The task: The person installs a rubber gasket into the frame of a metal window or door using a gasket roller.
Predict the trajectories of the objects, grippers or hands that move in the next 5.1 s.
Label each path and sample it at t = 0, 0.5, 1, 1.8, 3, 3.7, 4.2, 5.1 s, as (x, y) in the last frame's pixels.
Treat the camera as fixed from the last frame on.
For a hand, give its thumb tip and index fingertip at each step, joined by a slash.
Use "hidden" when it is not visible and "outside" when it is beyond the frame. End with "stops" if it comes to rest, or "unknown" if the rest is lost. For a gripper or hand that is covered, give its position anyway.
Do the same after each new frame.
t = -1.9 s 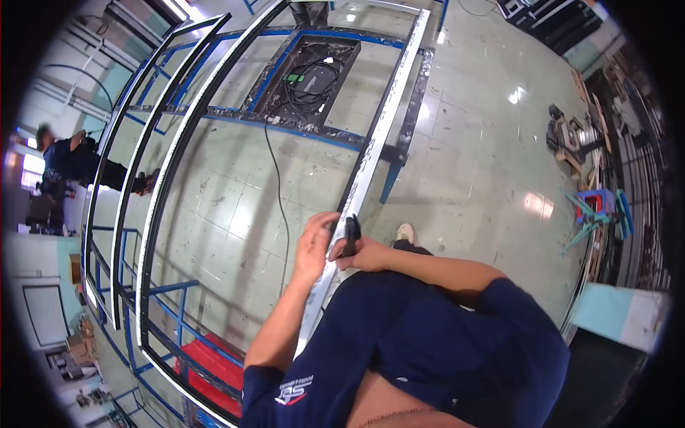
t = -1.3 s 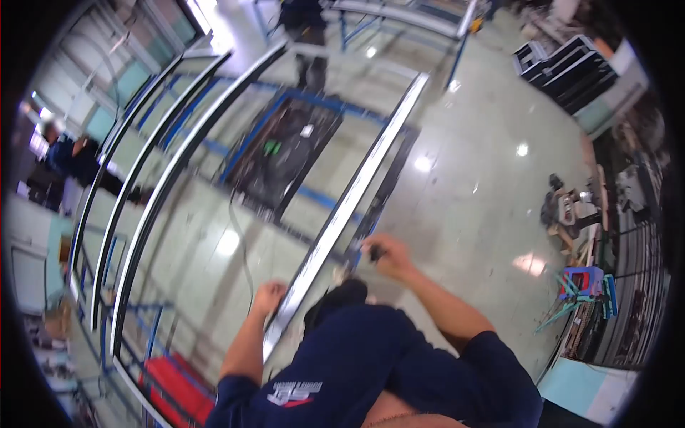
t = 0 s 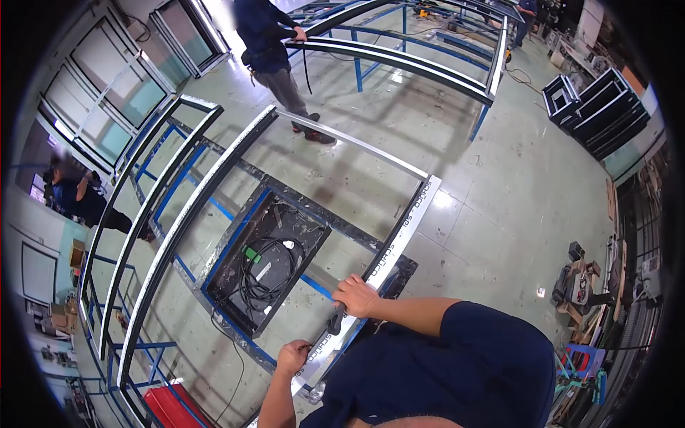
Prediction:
black hand tool: (336, 319) (335, 323) (334, 319) (334, 323) (333, 322) (333, 320) (338, 321) (297, 328)
left hand: (308, 347)/(309, 345) (304, 350)/(309, 344) (308, 346)/(308, 343) (307, 345)/(307, 345) (323, 331)/(325, 339) (337, 312)/(337, 325) (345, 310)/(347, 313) (275, 387)/(274, 386)
right hand: (336, 305)/(338, 300) (339, 304)/(338, 300) (334, 304)/(338, 299) (339, 305)/(339, 301) (334, 304)/(335, 299) (337, 303)/(337, 299) (338, 301)/(334, 297) (304, 331)/(305, 325)

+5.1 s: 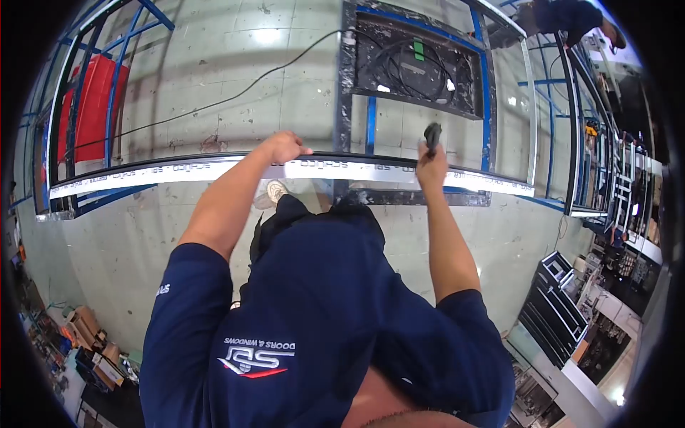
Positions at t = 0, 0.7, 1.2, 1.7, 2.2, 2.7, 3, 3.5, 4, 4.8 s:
black hand tool: (432, 140) (183, 146) (122, 142) (43, 209) (38, 197) (46, 187) stops
long black rubber gasket strip: (225, 102) (225, 102) (225, 102) (225, 102) (225, 102) (225, 102) (77, 148) (68, 150) (60, 154) (57, 158)
left hand: (312, 150)/(299, 146) (170, 208)/(150, 196) (88, 253)/(83, 248) (49, 204)/(54, 199) (44, 197)/(46, 201) (41, 170)/(38, 160) (64, 162)/(67, 150) (49, 181)/(49, 178) stops
right hand: (421, 146)/(425, 143) (195, 153)/(203, 149) (130, 153)/(136, 150) (53, 212)/(52, 204) (49, 189)/(49, 180) (57, 195)/(57, 189) (57, 182)/(57, 178) (62, 179)/(66, 177) (65, 180)/(71, 178) (58, 181)/(64, 179)

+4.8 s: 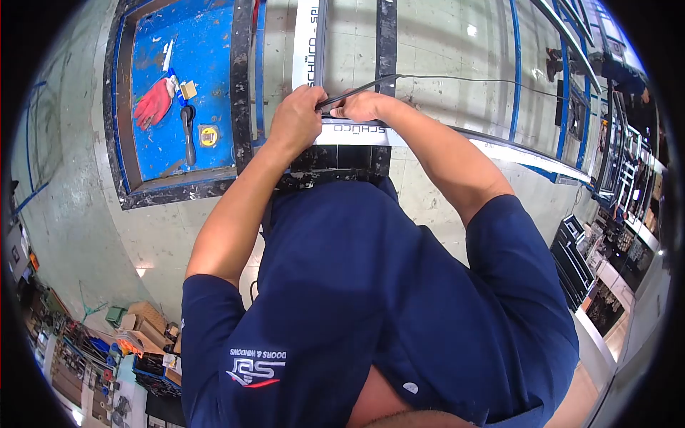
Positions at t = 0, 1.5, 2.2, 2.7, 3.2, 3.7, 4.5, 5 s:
long black rubber gasket strip: (401, 76) (394, 76) (385, 72) (375, 69) (370, 68) (370, 68) (368, 69) (290, 82)
left hand: (318, 109)/(320, 98) (318, 111)/(325, 107) (321, 107)/(327, 99) (330, 107)/(335, 97) (325, 93)/(335, 85) (327, 95)/(338, 88) (328, 105)/(330, 95) (339, 97)/(344, 87)
right hand: (330, 113)/(332, 111) (319, 117)/(326, 114) (325, 115)/(323, 103) (317, 115)/(314, 102) (319, 110)/(318, 102) (320, 108)/(319, 100) (348, 112)/(338, 85) outside

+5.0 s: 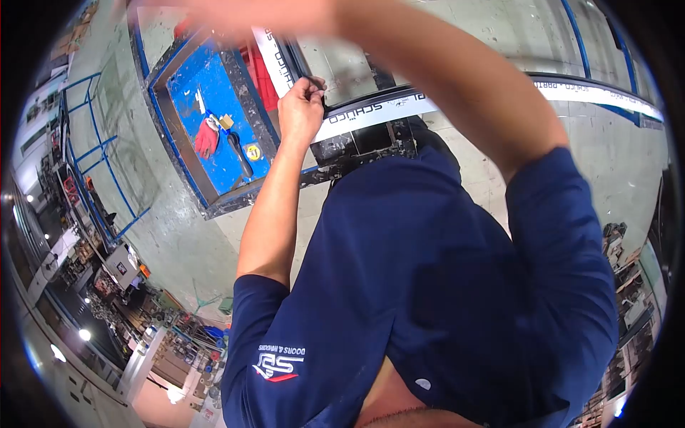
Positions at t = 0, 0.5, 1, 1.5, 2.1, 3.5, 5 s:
long black rubber gasket strip: (310, 83) (347, 99) (326, 33) (354, 31) (333, 38) (339, 41) (337, 43)
left hand: (316, 93)/(319, 82) (311, 87)/(317, 78) (314, 89)/(317, 94) (324, 85)/(319, 83) (319, 98)/(313, 105) (316, 100)/(317, 102) (313, 98)/(311, 97)
right hand: (128, 54)/(120, 36) (204, 52)/(214, 45) (321, 29)/(332, 23) (359, 89)/(352, 87) (357, 99)/(351, 97) stops

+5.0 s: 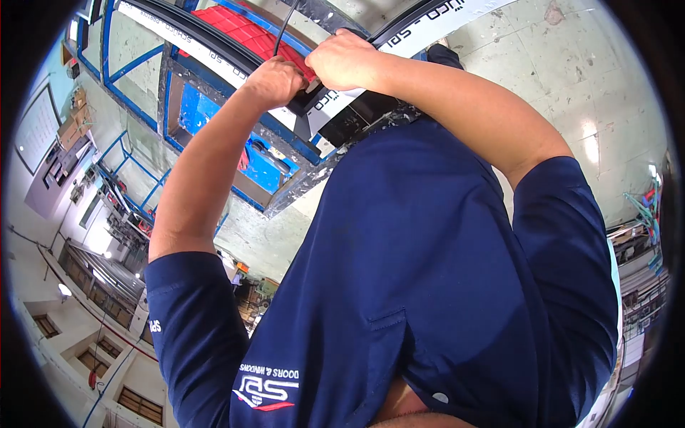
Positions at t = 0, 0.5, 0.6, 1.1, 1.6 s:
long black rubber gasket strip: (285, 25) (276, 11) (255, 25) (300, 87) (258, 25)
left hand: (294, 90)/(293, 88) (292, 88)/(286, 64) (295, 91)/(278, 68) (286, 88)/(277, 71) (287, 87)/(288, 77)
right hand: (330, 72)/(326, 71) (308, 86)/(316, 83) (306, 91)/(314, 85) (317, 89)/(323, 83) (312, 98)/(317, 88)

